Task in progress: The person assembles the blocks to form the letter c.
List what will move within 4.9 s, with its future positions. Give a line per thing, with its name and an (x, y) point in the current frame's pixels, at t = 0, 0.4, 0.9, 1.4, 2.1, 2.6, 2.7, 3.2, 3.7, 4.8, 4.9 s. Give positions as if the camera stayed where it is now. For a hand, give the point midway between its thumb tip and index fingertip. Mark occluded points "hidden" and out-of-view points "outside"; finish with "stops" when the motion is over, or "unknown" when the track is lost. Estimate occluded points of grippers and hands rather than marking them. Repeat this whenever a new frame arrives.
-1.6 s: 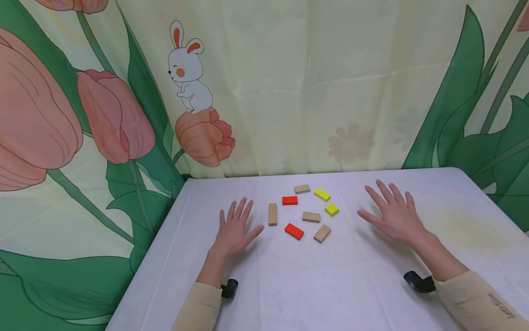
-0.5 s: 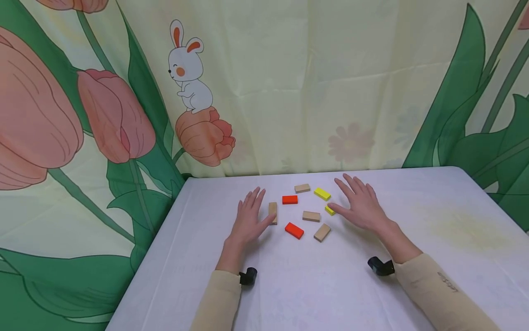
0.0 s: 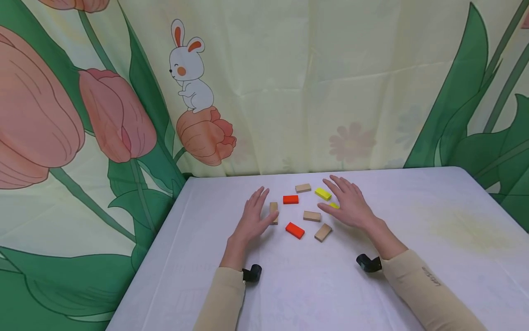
long plain wooden block: (274, 212) (274, 212) (274, 212) (274, 212) (274, 212) (274, 214) (274, 214) (278, 215) (283, 214) stops
left hand: (276, 201) (279, 202) (279, 205) (278, 208) (279, 212) (278, 213) (278, 213) (282, 214) (287, 214) stops
right hand: (326, 193) (316, 197) (305, 205) (297, 216) (296, 231) stops

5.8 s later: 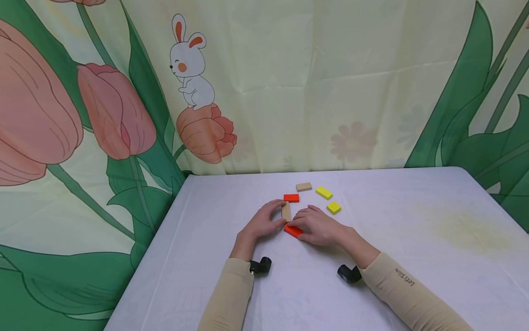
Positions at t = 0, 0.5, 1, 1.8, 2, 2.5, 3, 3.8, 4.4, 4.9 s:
right hand: (297, 233) (297, 233) (298, 233) (304, 222) (305, 219) (311, 218) (315, 218) (314, 218) (314, 218) (313, 226)

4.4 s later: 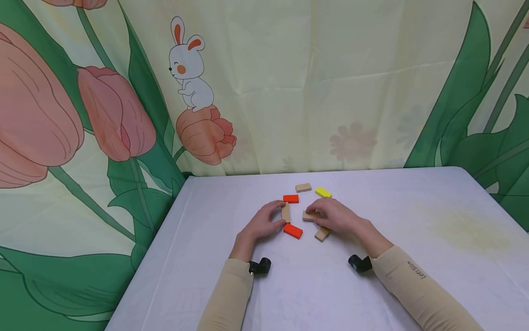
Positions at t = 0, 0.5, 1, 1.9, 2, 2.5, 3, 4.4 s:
plain wooden block: (312, 217) (310, 224) (313, 231) (321, 236) (321, 237) (315, 237) (311, 237) (310, 238)
plain wooden block: (322, 234) (322, 237) (327, 244) (336, 249) stops
right hand: (313, 218) (313, 226) (315, 232) (323, 239) (323, 239) (317, 238) (314, 239) (313, 240)

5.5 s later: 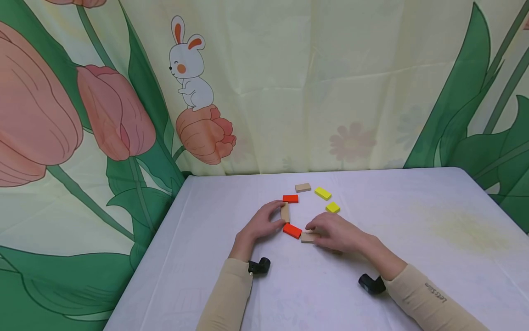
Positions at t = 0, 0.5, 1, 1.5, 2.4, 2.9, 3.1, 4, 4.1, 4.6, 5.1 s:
plain wooden block: (337, 252) (337, 252) (337, 252) (337, 252) (336, 243) (337, 243) (336, 241) (329, 231) stops
right hand: (313, 238) (319, 229) (321, 233) (327, 239) (336, 245) (336, 245) (335, 244) (329, 233) stops

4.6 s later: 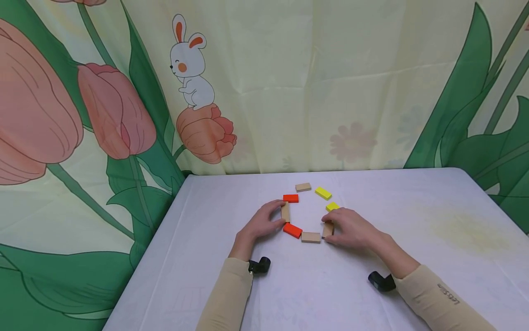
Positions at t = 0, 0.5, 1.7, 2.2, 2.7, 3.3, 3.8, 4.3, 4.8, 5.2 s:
right hand: (327, 233) (326, 232) (330, 233) (331, 234) (330, 234) (331, 235) (332, 230) (333, 218) (335, 212) (335, 211)

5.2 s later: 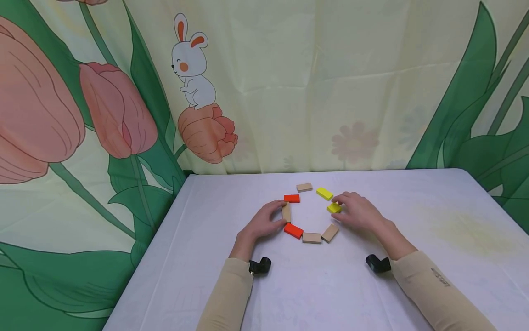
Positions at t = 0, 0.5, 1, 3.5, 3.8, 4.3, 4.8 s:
short yellow block: (334, 209) (334, 209) (335, 209) (336, 219) stops
right hand: (337, 211) (336, 211) (336, 210) (338, 222) stops

